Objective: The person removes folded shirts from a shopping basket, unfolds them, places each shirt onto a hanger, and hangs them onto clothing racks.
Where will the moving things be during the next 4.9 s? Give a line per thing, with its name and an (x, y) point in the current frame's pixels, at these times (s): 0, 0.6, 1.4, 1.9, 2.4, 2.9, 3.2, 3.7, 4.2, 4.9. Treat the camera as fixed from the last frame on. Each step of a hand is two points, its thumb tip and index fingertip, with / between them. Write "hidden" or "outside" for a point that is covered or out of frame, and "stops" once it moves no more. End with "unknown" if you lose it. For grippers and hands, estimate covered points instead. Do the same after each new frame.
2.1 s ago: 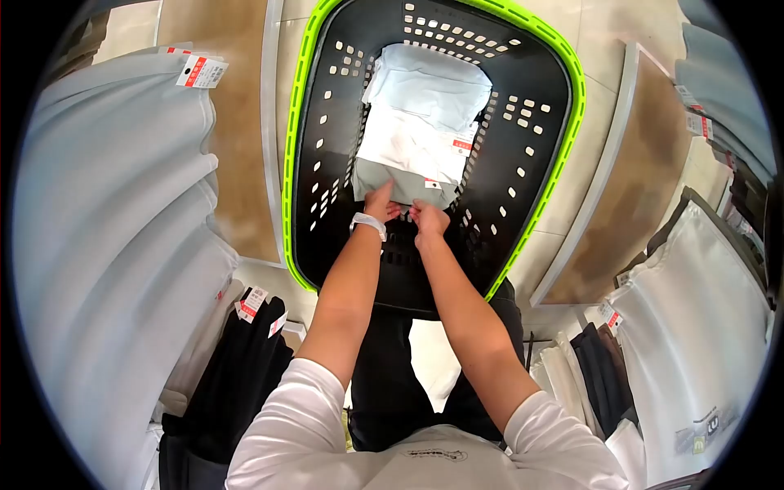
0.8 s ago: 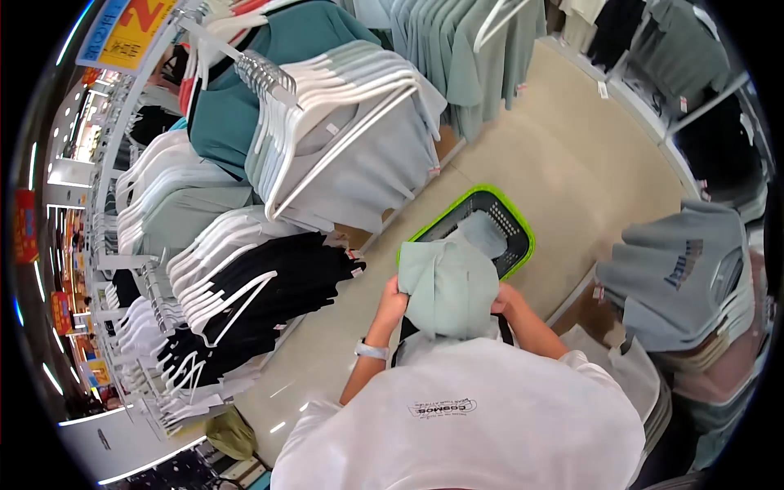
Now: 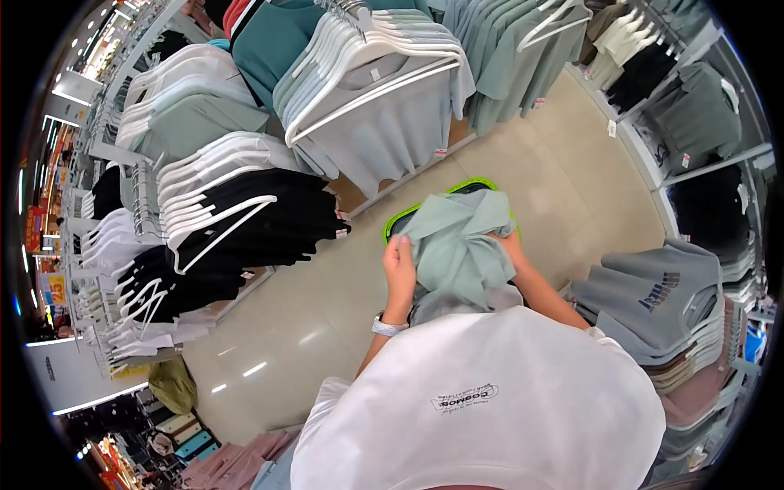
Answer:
sage green T-shirt: (458, 245) (542, 188) (575, 184) (586, 176) (572, 171) (567, 186) (575, 197) (557, 206) (571, 192) (599, 177)
left hand: (409, 238)/(417, 245) (537, 187)/(529, 181) (568, 146)/(561, 135) (564, 166)/(572, 152) (490, 182)/(490, 167) (582, 158)/(582, 159) (580, 188)/(577, 189) (560, 187)/(563, 191) (568, 173)/(569, 176) (589, 165)/(585, 167)
right hand: (480, 230)/(483, 215) (542, 190)/(533, 184) (586, 164)/(581, 160) (602, 198)/(608, 181) (618, 119)/(616, 120) (571, 163)/(550, 182) (551, 150)/(534, 161) (582, 146)/(570, 142) (624, 195)/(617, 196) (611, 201)/(592, 179)

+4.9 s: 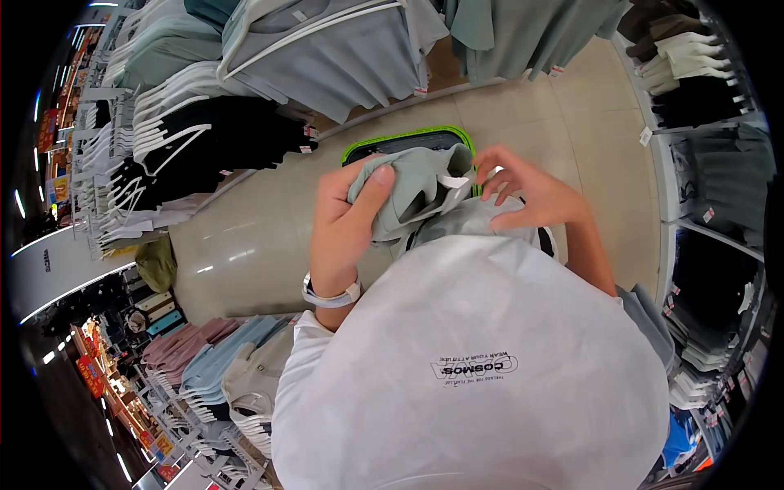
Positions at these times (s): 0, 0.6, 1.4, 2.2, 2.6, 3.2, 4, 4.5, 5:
sage green T-shirt: (414, 187) (422, 181) (434, 189) (584, 49) (607, 44) (597, 72) (591, 60) (657, 69) (630, 108)
white plastic hanger: outside outside outside outside outside outside (604, 35) (623, 50) (618, 58)
left hand: (384, 167)/(404, 166) (390, 160)/(409, 152) (406, 194)/(421, 187) (513, 37)/(507, 48) (541, 42)/(541, 38) (587, 59)/(591, 57) (583, 62)/(573, 64) (643, 51)/(638, 58) (653, 54)/(644, 62)
right hand: (499, 220)/(484, 179) (514, 184)/(509, 183) (477, 171)/(468, 153) (623, 20)/(624, 21) (644, 37)/(650, 43) outside (649, 7)/(644, 1) (667, 28)/(662, 18) (653, 47)/(652, 33)

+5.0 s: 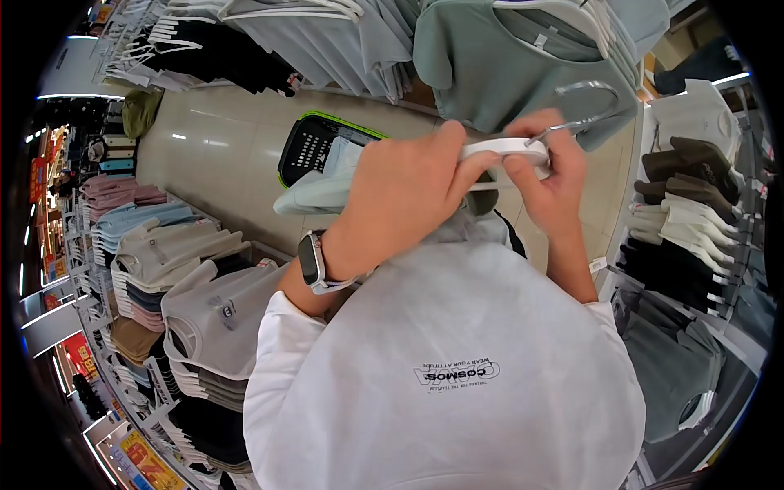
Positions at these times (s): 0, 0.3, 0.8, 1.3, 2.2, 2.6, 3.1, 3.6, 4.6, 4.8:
sage green T-shirt: (331, 196) (325, 197) (399, 174) (406, 169) (420, 192) (422, 188) (492, 152) (505, 110) (504, 107) (576, 126)
white plastic hanger: (496, 152) (490, 134) (421, 96) (388, 102) (409, 146) (425, 140) (556, 78) (561, 40) (554, 29) (554, 29)
left hand: (478, 156)/(448, 160) (485, 147)/(438, 152) (379, 97)/(355, 116) (294, 94)/(296, 128) (345, 127)/(323, 150) (368, 122)/(352, 141) (461, 79)/(447, 64) (443, 41)/(442, 31) (381, 87)/(379, 85) (392, 130)/(392, 131)
right hand: (497, 149)/(517, 133) (455, 195)/(465, 170) (478, 199)/(485, 184) (575, 191)/(566, 192) (548, 215)/(549, 205) (542, 203)/(538, 181) (603, 153)/(611, 146) (607, 103)/(611, 99) (612, 170)/(612, 180) (559, 191)/(552, 192)

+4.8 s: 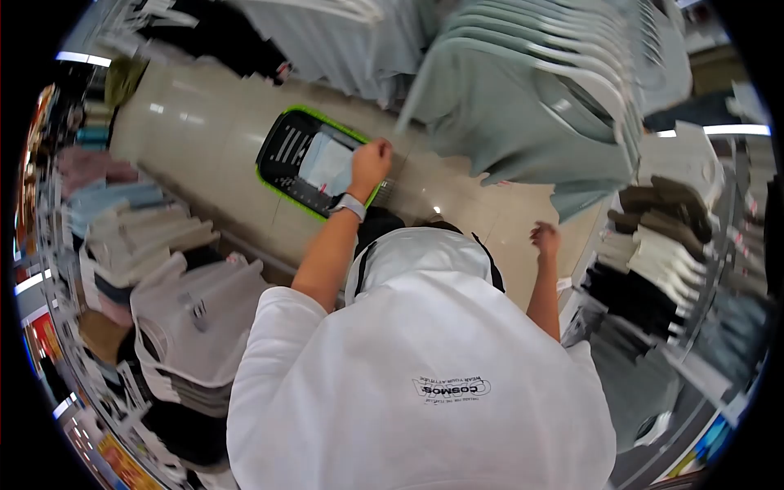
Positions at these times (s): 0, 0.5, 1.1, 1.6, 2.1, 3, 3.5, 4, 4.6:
light blue shirt: (331, 165) (331, 165) (331, 165) (331, 165) (327, 173) (279, 144) (169, 133) (160, 148) (178, 129)
left hand: (390, 147)/(389, 147) (353, 216)/(354, 217) (331, 193)/(331, 196) (351, 189)/(346, 193) (347, 180)/(357, 187) (303, 186)/(315, 158) (179, 147)/(185, 120) (176, 137)/(189, 120) (183, 126)/(199, 118)
right hand: (542, 223)/(535, 223) (419, 205)/(418, 210) (343, 189)/(345, 186) (350, 173)/(342, 162) (357, 185)/(357, 183) (306, 132)/(297, 145) (221, 169)/(196, 148) (186, 156)/(193, 145) (208, 119)/(205, 115)

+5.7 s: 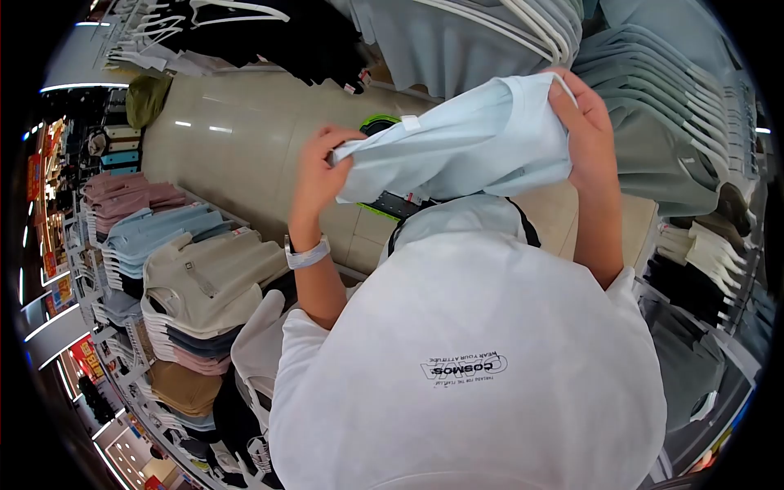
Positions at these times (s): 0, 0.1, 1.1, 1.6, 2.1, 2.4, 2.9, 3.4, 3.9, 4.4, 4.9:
light blue shirt: (459, 145) (464, 136) (436, 230) (413, 224) (428, 223) (414, 218) (421, 209) (459, 151) (451, 173) (400, 189) (407, 186)
white plastic hanger: (490, 18) (490, 18) (490, 18) (490, 18) (490, 18) (490, 18) (490, 18) (490, 18) (490, 18) outside outside
left hand: (351, 153)/(359, 142) (326, 147)/(339, 132) (400, 270)/(446, 255) (363, 239)/(376, 234) (378, 237)/(425, 215) (370, 243)/(420, 205) (373, 221)/(407, 199) (335, 156)/(346, 149) (388, 181)/(405, 185) (392, 195)/(403, 200) (386, 193)/(397, 197)
right hand: (551, 84)/(532, 81) (564, 79)/(545, 75) (460, 168)/(455, 165) (541, 233)/(504, 204) (491, 180)/(498, 167) (484, 201)/(465, 208) (479, 166)/(471, 155) (572, 114)/(557, 102) (542, 87)/(536, 77) outside outside

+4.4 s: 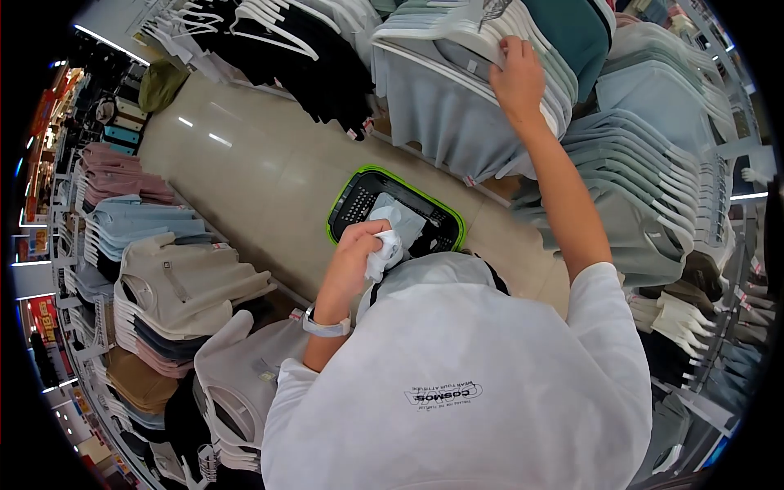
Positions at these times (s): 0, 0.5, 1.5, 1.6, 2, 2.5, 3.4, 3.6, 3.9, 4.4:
light blue shirt: (390, 240) (396, 239) (379, 228) (378, 222) (391, 217) (436, 232) (319, 261) (385, 234) (391, 232) (419, 237)
white plastic hanger: (466, 51) (454, 74) (586, 123) (602, 147) (511, 239) (501, 233) (459, 215) (418, 197) (396, 198) (412, 213)
left hand: (381, 244)/(390, 250) (377, 241)/(386, 247) (371, 216)/(374, 209) (368, 210)/(369, 203) (384, 209)/(387, 206) (411, 227)/(414, 221) (432, 218)/(418, 213) (377, 197)/(366, 197) (333, 197)/(330, 204) (364, 209)/(359, 212)
right hand: (497, 61)/(506, 44) (484, 78)/(492, 61) (632, 138)/(638, 143) (658, 177)/(659, 183) (594, 247)/(598, 231) (534, 233)/(540, 221) (406, 288)/(403, 264) (436, 256)/(438, 234) (495, 219)/(494, 215) (516, 241)/(504, 208)

